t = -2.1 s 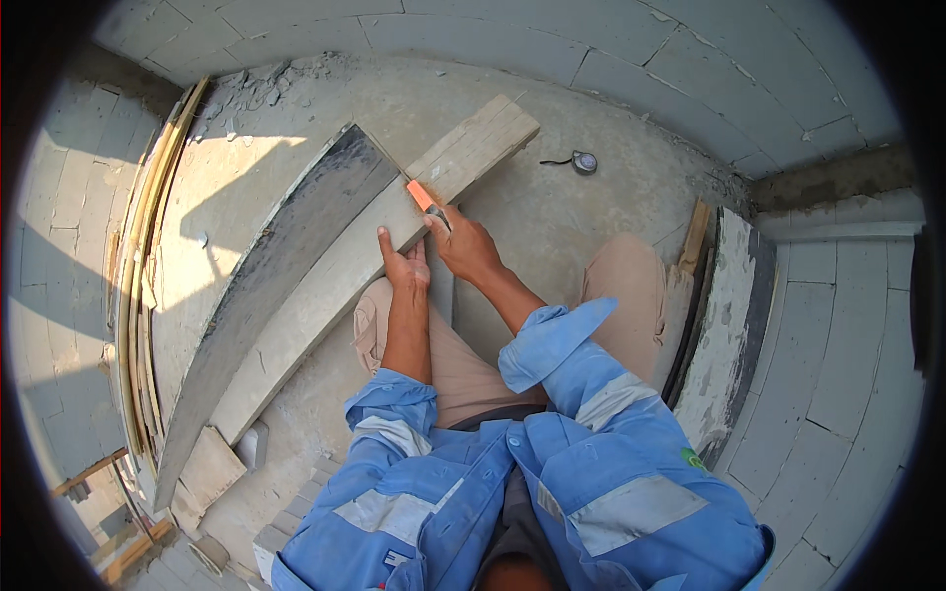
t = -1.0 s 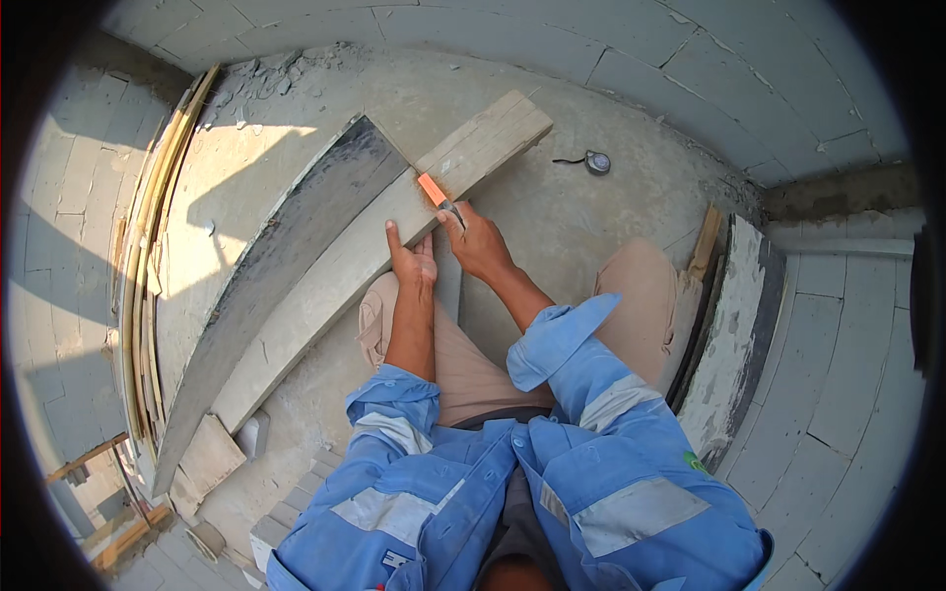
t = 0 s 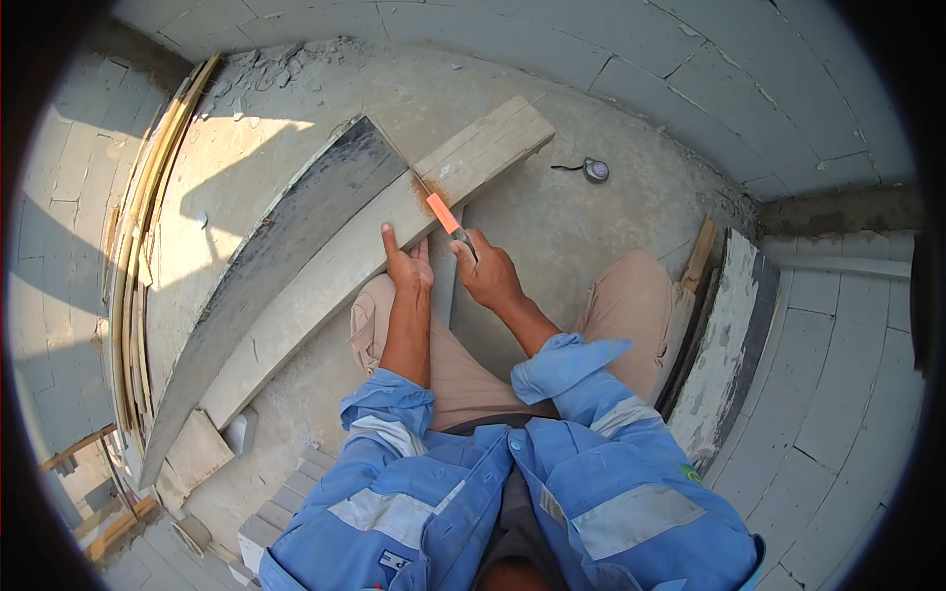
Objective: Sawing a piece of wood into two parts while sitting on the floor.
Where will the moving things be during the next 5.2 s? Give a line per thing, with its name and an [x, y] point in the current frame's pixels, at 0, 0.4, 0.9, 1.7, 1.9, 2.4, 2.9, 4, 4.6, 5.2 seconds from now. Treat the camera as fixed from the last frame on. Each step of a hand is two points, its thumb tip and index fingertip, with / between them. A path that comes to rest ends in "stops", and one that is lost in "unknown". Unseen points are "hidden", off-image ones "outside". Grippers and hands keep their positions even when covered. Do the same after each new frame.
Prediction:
hand saw with orange and black handle: [440, 210] [490, 295] [488, 297] [432, 196] [446, 233] [433, 203] [427, 191] [420, 200] [425, 204] [434, 220]
right hand: [461, 253]/[469, 248] [504, 331]/[507, 316] [504, 338]/[510, 323] [448, 235]/[461, 236] [465, 265]/[475, 262] [452, 237]/[465, 240] [441, 228]/[455, 229] [435, 233]/[450, 229] [434, 238]/[446, 229] [448, 257]/[460, 249]

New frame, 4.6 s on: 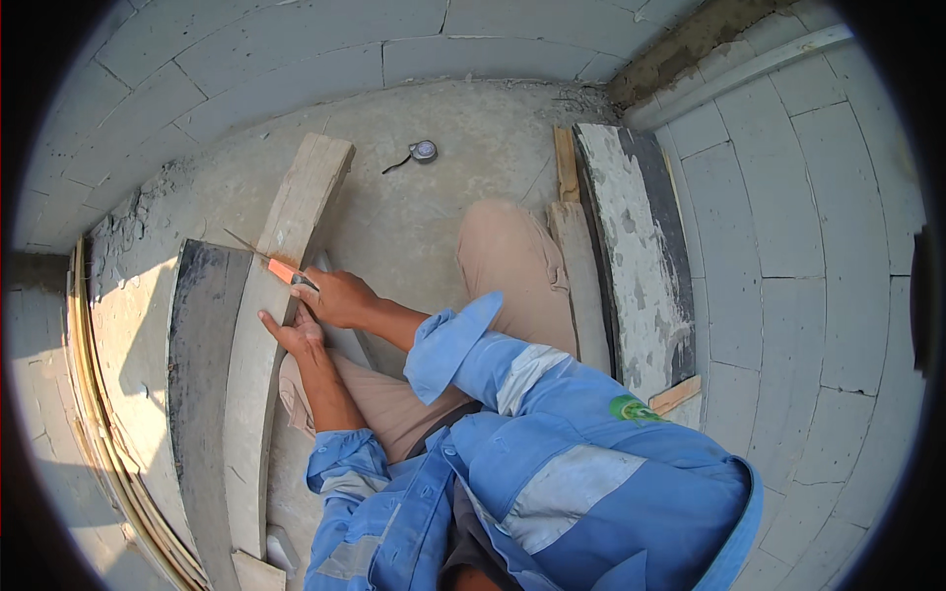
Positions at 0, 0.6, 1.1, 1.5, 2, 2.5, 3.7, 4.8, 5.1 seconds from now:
hand saw with orange and black handle: [281, 270] [294, 281] [286, 267] [287, 268] [311, 289] [334, 300] [278, 268] [291, 279] [351, 317]
right hand: [302, 296]/[313, 281] [320, 306]/[331, 291] [310, 298]/[323, 285] [316, 299]/[325, 281] [343, 316]/[350, 296] [362, 329]/[367, 306] [307, 297]/[313, 276] [311, 308]/[319, 288] [376, 350]/[380, 328]

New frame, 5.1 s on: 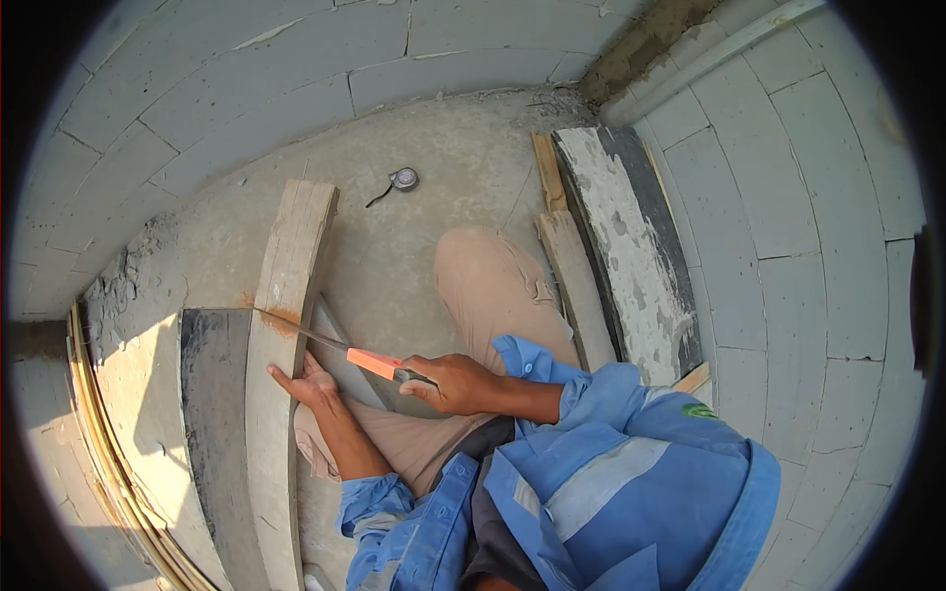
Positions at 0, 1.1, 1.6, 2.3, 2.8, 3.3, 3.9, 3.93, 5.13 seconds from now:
hand saw with orange and black handle: [364, 359] [370, 361] [348, 355] [354, 352] [380, 357] [371, 357] [348, 353] [331, 345] [342, 339]
left hand: [266, 369]/[277, 354] [266, 366]/[275, 351] [266, 368]/[276, 350] [268, 364]/[278, 348] [268, 365]/[278, 351] [268, 368]/[279, 353] [268, 367]/[279, 350] [269, 365]/[280, 348] [282, 352]/[297, 342]
right hand: [392, 388]/[393, 365] [401, 389]/[402, 365] [379, 381]/[380, 357] [382, 377]/[384, 354] [408, 385]/[408, 365] [401, 386]/[401, 364] [375, 374]/[376, 350] [358, 364]/[360, 341] [388, 367]/[381, 345]

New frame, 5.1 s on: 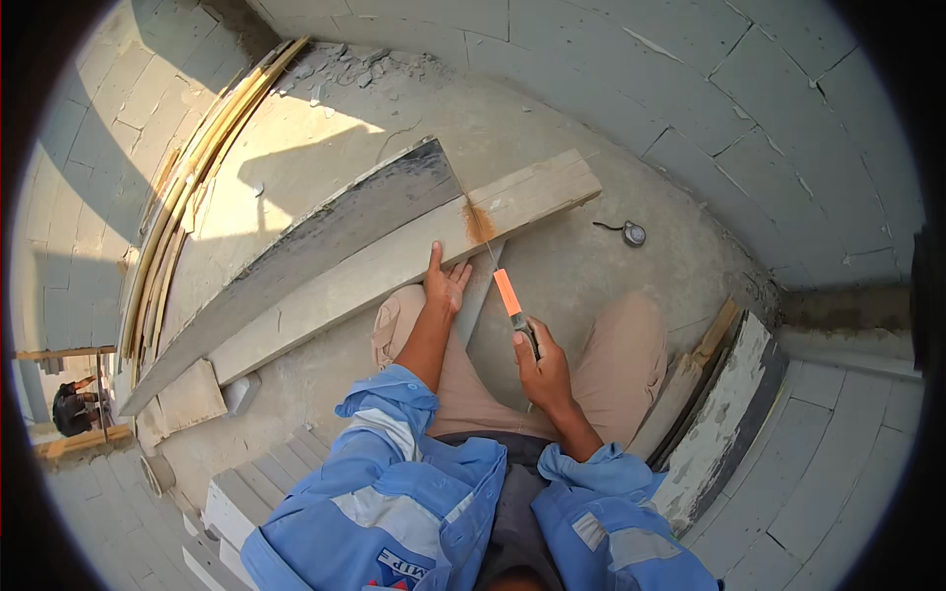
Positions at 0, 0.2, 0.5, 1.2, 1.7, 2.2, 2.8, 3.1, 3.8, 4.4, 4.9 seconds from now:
hand saw with orange and black handle: [504, 285] [507, 292] [525, 318] [506, 289] [482, 250] [462, 228] [482, 245] [492, 245] [479, 216] [483, 226] [476, 215]
right hand: [515, 336]/[520, 317] [528, 360]/[538, 327] [550, 384]/[561, 344] [524, 338]/[535, 307] [496, 300]/[509, 269] [484, 274]/[497, 247] [494, 292]/[508, 265] [499, 290]/[513, 262] [485, 258]/[500, 236] [489, 268]/[504, 245] [484, 257]/[500, 235]

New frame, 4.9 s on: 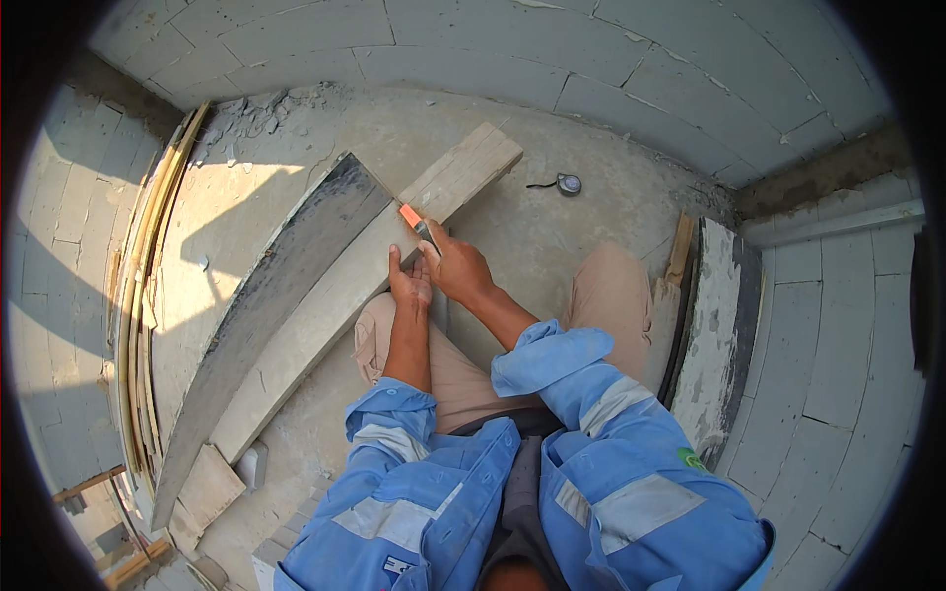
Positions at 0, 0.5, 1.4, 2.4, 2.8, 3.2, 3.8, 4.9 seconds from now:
hand saw with orange and black handle: [409, 214] [405, 215] [465, 285] [460, 293] [420, 231] [419, 219] [409, 216] [398, 218]
right hand: [429, 251]/[438, 226] [428, 252]/[436, 227] [486, 329]/[493, 291] [485, 336]/[492, 301] [437, 273]/[445, 245] [428, 263]/[437, 235] stops

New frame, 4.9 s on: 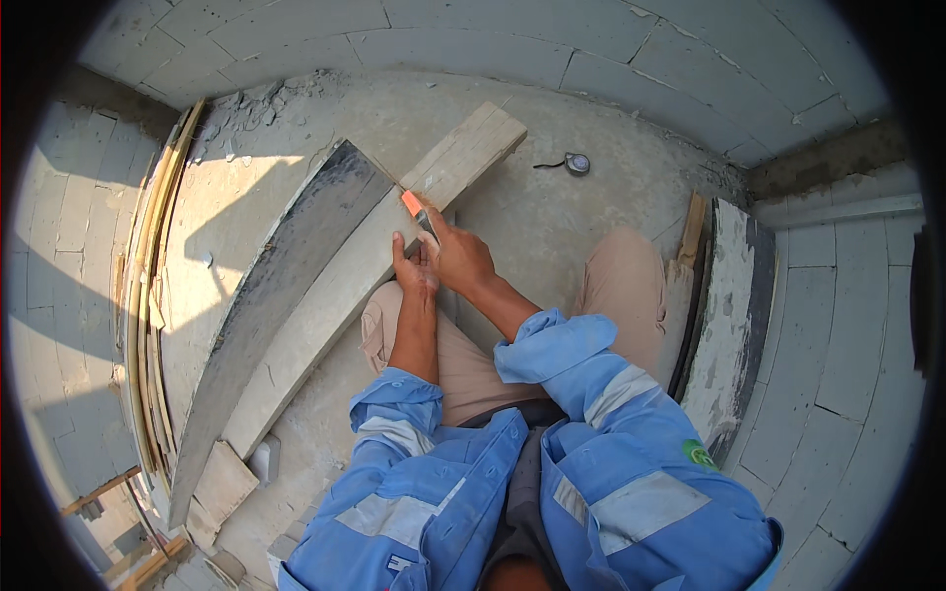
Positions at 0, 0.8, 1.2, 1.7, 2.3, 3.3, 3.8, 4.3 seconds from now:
hand saw with orange and black handle: [411, 202] [477, 274] [423, 211] [423, 211] [429, 208] [432, 199] stops
left hand: [403, 237]/[420, 234] [398, 239]/[409, 239] [398, 239]/[416, 235] [423, 301]/[425, 298] [452, 357]/[399, 339] [453, 347]/[404, 330] [455, 349]/[405, 329] unknown
right hand: [442, 242]/[448, 216] [499, 318]/[505, 280] [438, 247]/[447, 219] [440, 251]/[450, 225] [444, 246]/[444, 221] [461, 245]/[460, 216] [465, 247]/[466, 222] [465, 246]/[467, 226]

